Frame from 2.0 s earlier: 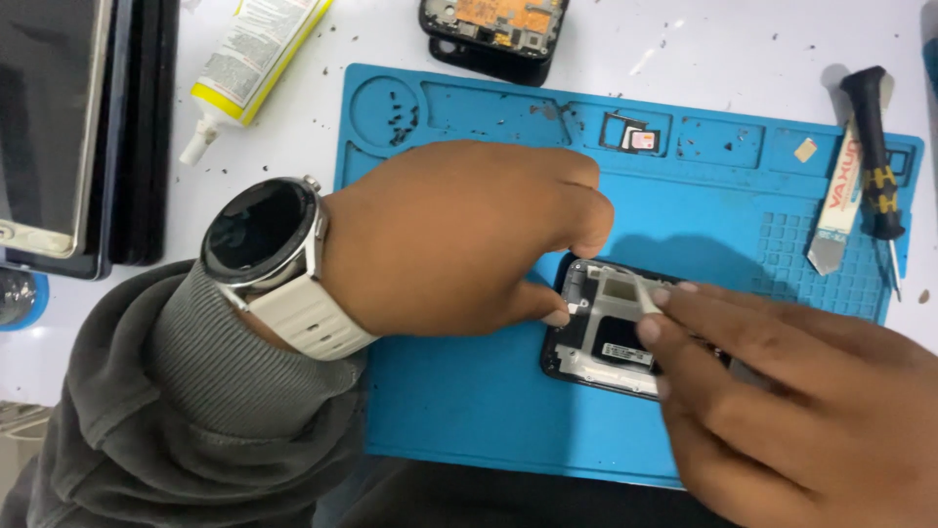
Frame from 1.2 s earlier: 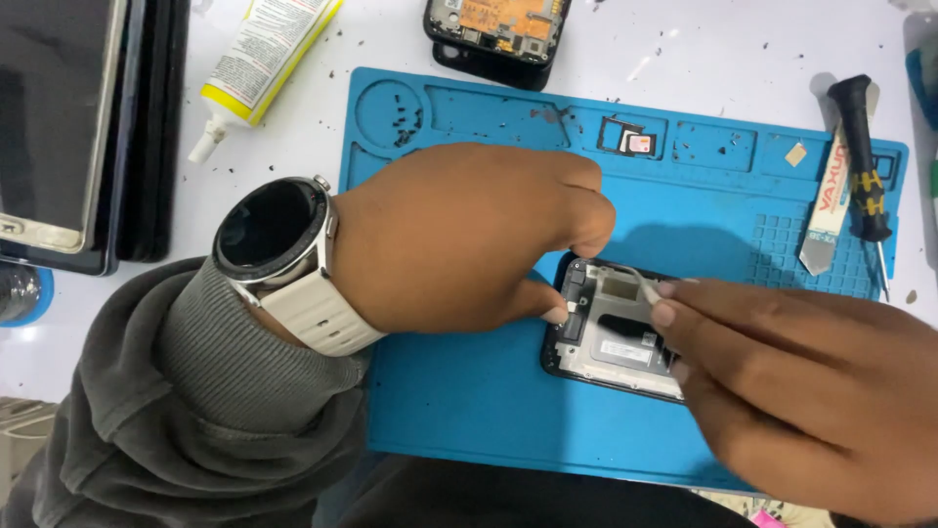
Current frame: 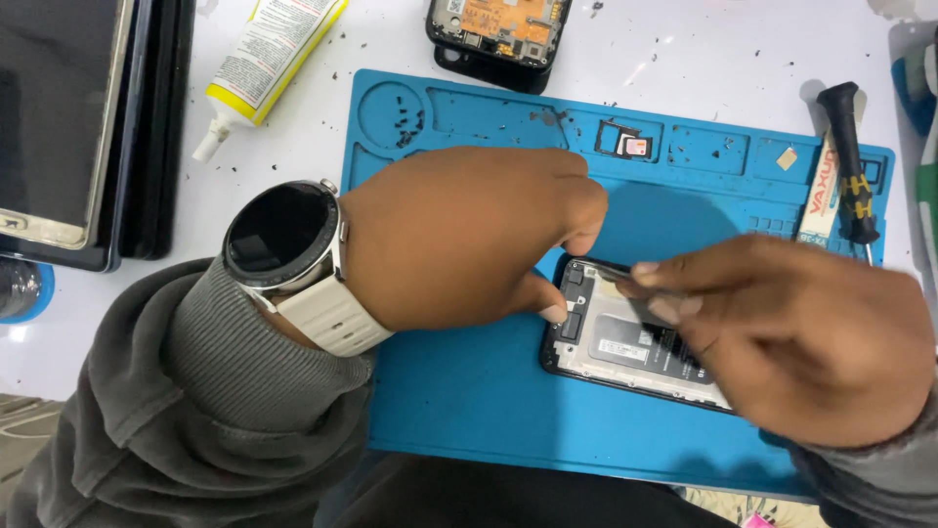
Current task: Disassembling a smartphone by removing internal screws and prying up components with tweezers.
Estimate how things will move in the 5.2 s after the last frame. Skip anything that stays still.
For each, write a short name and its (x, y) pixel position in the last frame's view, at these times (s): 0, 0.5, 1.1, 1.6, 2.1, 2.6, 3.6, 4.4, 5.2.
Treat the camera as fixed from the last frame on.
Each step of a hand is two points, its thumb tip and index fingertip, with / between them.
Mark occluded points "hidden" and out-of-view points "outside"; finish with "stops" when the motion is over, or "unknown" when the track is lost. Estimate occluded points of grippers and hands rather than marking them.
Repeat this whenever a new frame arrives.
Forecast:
curved metal tweezers: (660, 293) (696, 275) (691, 285) (687, 293) (690, 272) (699, 241) (699, 251) (635, 310) (665, 321)
left hand: (555, 305)/(558, 242) (558, 309)/(563, 242) (552, 297)/(557, 257) (566, 267)/(541, 266) (565, 264)/(539, 267) (535, 358)/(564, 250) (530, 386)/(559, 261) (521, 381)/(567, 253) (528, 389)/(572, 249)
right hand: (702, 331)/(678, 313) (691, 279)/(760, 252) (668, 306)/(723, 282) (680, 310)/(712, 289) (657, 294)/(722, 230) (662, 258)/(753, 187) (639, 287)/(721, 251) (615, 331)/(680, 282) (657, 332)/(705, 241)

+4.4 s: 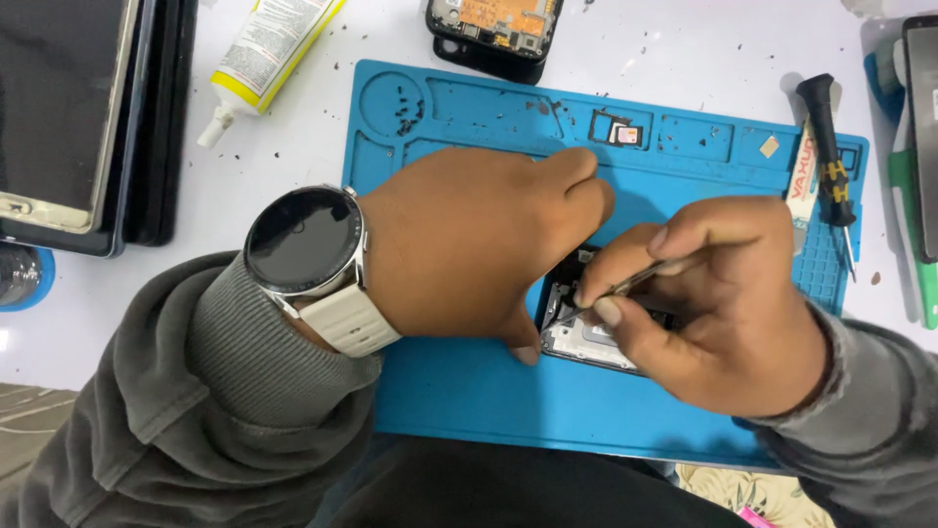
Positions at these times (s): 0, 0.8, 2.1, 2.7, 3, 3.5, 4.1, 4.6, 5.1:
opened Samsung phone frame: (654, 314) (656, 317) (764, 203) (651, 335) (637, 326) (620, 301) stops
curved metal tweezers: (630, 283) (659, 292) (929, 183) (857, 202) (827, 210) (813, 270) (818, 274) (819, 271) (789, 247)
left hand: (519, 362)/(563, 234) (526, 369)/(568, 231) (634, 294)/(595, 309) (520, 362)/(631, 229) (515, 357)/(555, 261) (506, 367)/(524, 252) (511, 368)/(518, 257) stops
right hand: (611, 305)/(672, 253) (651, 305)/(695, 212) (850, 156)/(872, 101) (770, 173)/(711, 175) (903, 173)/(802, 144) (811, 290)/(815, 309) (813, 294)/(818, 307) (825, 294)/(831, 303) (736, 252)/(740, 235)

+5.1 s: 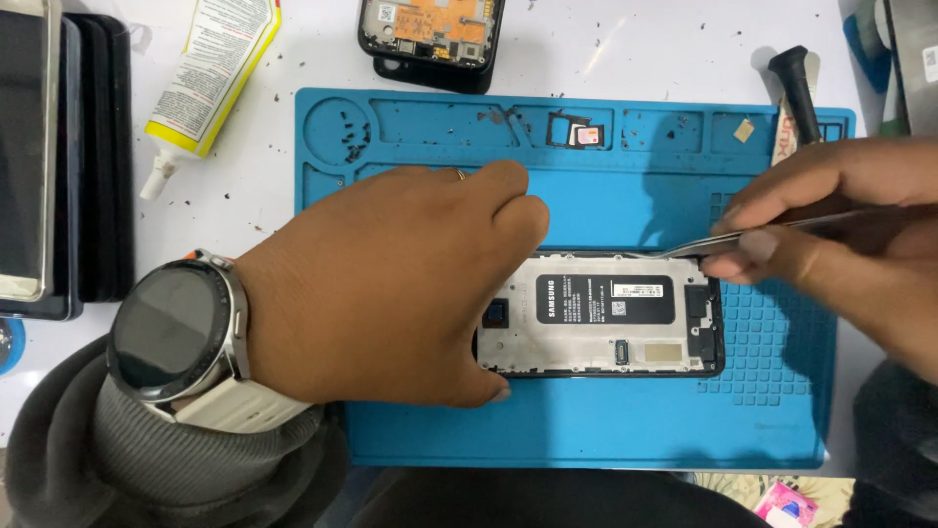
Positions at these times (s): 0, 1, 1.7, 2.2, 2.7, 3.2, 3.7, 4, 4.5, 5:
curved metal tweezers: (777, 233) (835, 238) (760, 263) (755, 264) (755, 268) (712, 272) (712, 286) (731, 278) (756, 272) (679, 275)
left hand: (492, 392)/(488, 269) (490, 397)/(482, 271) (491, 378)/(486, 270) (482, 382)/(483, 273) (477, 369)/(483, 277) (477, 374)/(490, 277) (479, 379)/(494, 271) (477, 372)/(492, 275) (478, 378)/(495, 272) (474, 364)/(491, 273)
right hand: (722, 243)/(726, 224) (785, 260)/(795, 262) (828, 251)/(776, 231) (773, 311)/(758, 248) (757, 289)/(756, 260) (710, 295)/(694, 263) (674, 281)/(659, 265) (680, 282)/(660, 264) (710, 275)/(687, 254) (641, 268)/(617, 274)

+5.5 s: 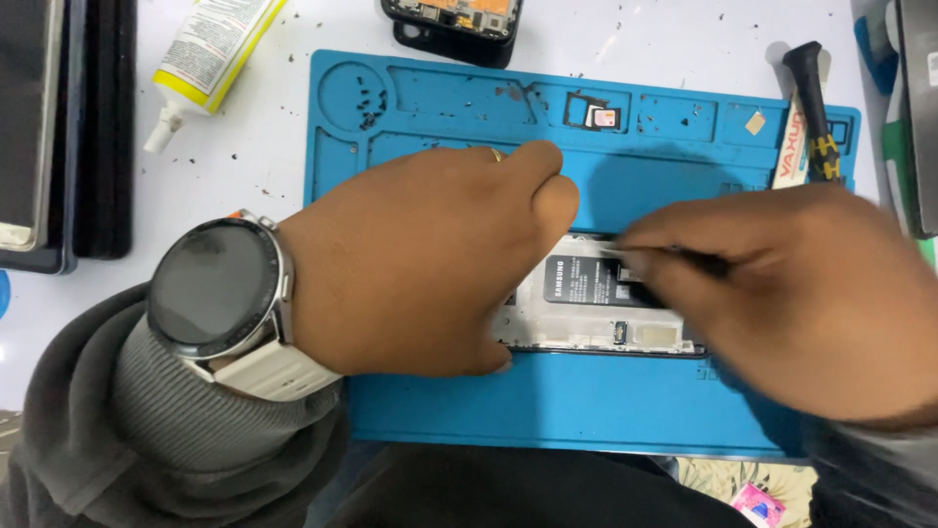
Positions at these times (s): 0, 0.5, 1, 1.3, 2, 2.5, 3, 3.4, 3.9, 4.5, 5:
opened Samsung phone frame: (599, 293) (620, 294) (627, 293) (630, 294) (655, 297) stops
curved metal tweezers: (680, 257) (671, 259) (653, 262) (719, 212) (756, 218) (765, 224) (767, 228) (766, 229) (710, 247) (700, 232) (693, 227)
left hand: (485, 352)/(509, 251) (507, 345)/(524, 261) (517, 361)/(534, 263) (495, 374)/(506, 244) (638, 240)/(576, 236) (582, 155)/(524, 190) (535, 269)/(515, 238) (532, 272)/(516, 241) (532, 271)/(522, 250) (534, 294)/(519, 250) (527, 289)/(509, 252)
right hand: (637, 256)/(620, 270) (642, 256)/(610, 254) (623, 265)/(610, 293) (729, 225)/(713, 188) (790, 237)/(808, 193) (752, 197)/(739, 195) (739, 207)/(742, 208) (740, 215)/(735, 208) (678, 242)/(687, 256) (645, 250)/(649, 226) (638, 245)/(651, 228)

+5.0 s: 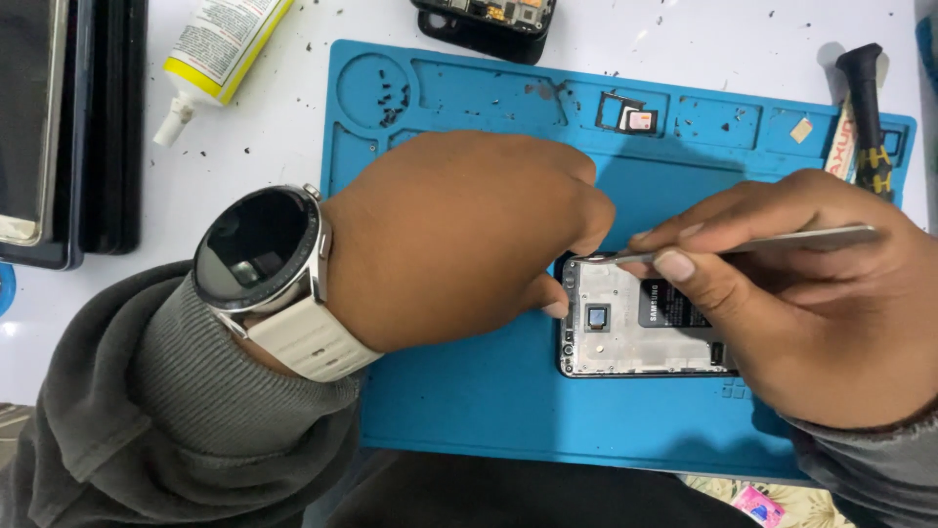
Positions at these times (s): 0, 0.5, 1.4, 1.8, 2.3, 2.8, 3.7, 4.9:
curved metal tweezers: (736, 246) (719, 250) (720, 326) (695, 331) (693, 353) (670, 352) (667, 363) (669, 346)
right hand: (672, 262)/(689, 245) (671, 269)/(671, 248) (684, 356)/(677, 320) (670, 357)/(665, 335) (669, 367)/(667, 346) (650, 373)/(654, 354) (644, 377)/(641, 353) (634, 360)/(648, 340)

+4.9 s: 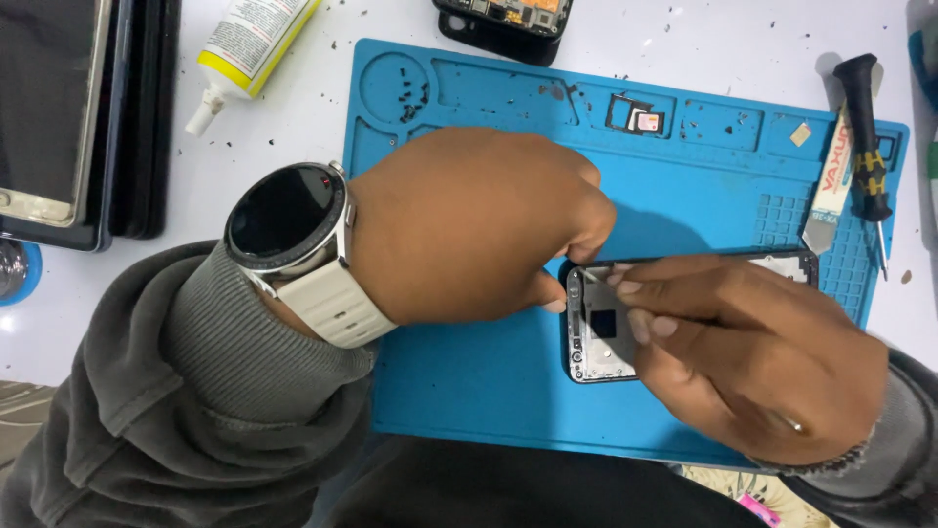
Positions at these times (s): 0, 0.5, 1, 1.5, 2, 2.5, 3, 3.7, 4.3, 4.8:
opened Samsung phone frame: (689, 317) (690, 316) (690, 317) (694, 316) (694, 316) (691, 317) (692, 318) (702, 297) (696, 300) (692, 299)
curved metal tweezers: (674, 340) (716, 318) (724, 308) (803, 254) (782, 255) (723, 286) (736, 270) (763, 236) (764, 207) (771, 174)
left hand: (551, 294)/(550, 262) (553, 296)/(556, 261) (555, 299)/(558, 263) (624, 293)/(604, 243) (600, 189)/(570, 182) (579, 266)/(543, 276) (567, 387)/(597, 259) (573, 287)/(608, 202) (576, 308)/(608, 208) (572, 305)/(611, 203)
right hand: (640, 354)/(654, 334) (681, 344)/(687, 309) (685, 318)/(688, 294) (775, 221)/(817, 202) (743, 249)/(786, 213) (672, 307)/(700, 289) (686, 285)/(721, 262) (700, 248)/(760, 206) (696, 215)/(773, 183) (679, 187)/(701, 195)

